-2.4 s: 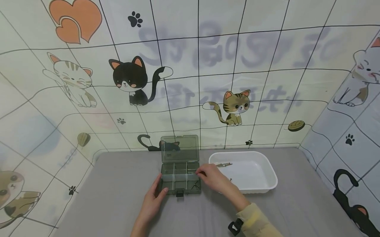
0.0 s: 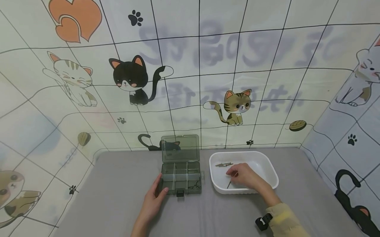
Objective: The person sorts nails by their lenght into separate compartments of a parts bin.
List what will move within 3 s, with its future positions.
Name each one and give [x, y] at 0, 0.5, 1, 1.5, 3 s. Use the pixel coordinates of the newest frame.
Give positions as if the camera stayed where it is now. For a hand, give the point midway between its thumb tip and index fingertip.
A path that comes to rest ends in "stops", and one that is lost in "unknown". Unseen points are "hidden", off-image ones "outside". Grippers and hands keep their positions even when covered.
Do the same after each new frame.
dark metal nail: [229, 184] [229, 183] [226, 183] [223, 177] [219, 171]

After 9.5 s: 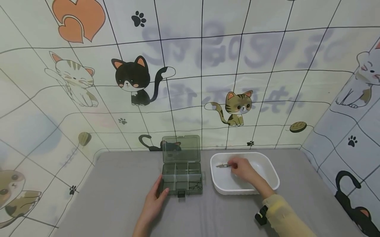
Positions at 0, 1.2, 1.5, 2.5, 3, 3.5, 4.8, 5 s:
dark metal nail: [229, 166] [229, 167] [230, 167] [227, 169] [220, 171] [209, 171] [179, 181] [180, 186]
right hand: [233, 167] [234, 171] [234, 171] [230, 171] [223, 172] [213, 172] [183, 181] [184, 180]

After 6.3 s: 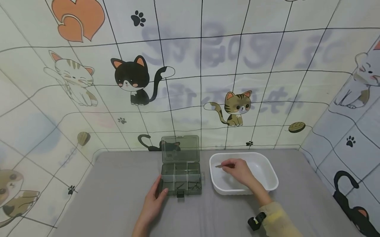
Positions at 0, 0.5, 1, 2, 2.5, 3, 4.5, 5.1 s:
thin metal nail: [226, 165] [226, 165] [226, 165] [225, 167] [226, 168] [226, 166] [221, 165] [214, 164]

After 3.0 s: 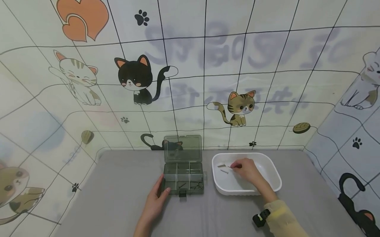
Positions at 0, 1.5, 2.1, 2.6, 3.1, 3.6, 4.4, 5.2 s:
thin metal nail: [229, 167] [224, 165] [217, 164] [209, 167] [193, 174] [184, 180] [185, 187] [185, 187]
right hand: [235, 169] [229, 167] [222, 166] [213, 169] [199, 177] [188, 181] [195, 178] [221, 169]

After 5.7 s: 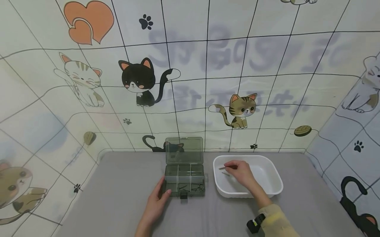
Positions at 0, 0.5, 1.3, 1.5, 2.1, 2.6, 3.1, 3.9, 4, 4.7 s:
silver metal nail: [226, 174] [226, 174] [225, 173] [225, 173] [224, 174] [225, 174] [226, 172] [221, 171] [219, 171] [204, 172]
right hand: [228, 167] [229, 170] [230, 174] [229, 174] [229, 176] [229, 176] [230, 174] [224, 173] [223, 173] [209, 175]

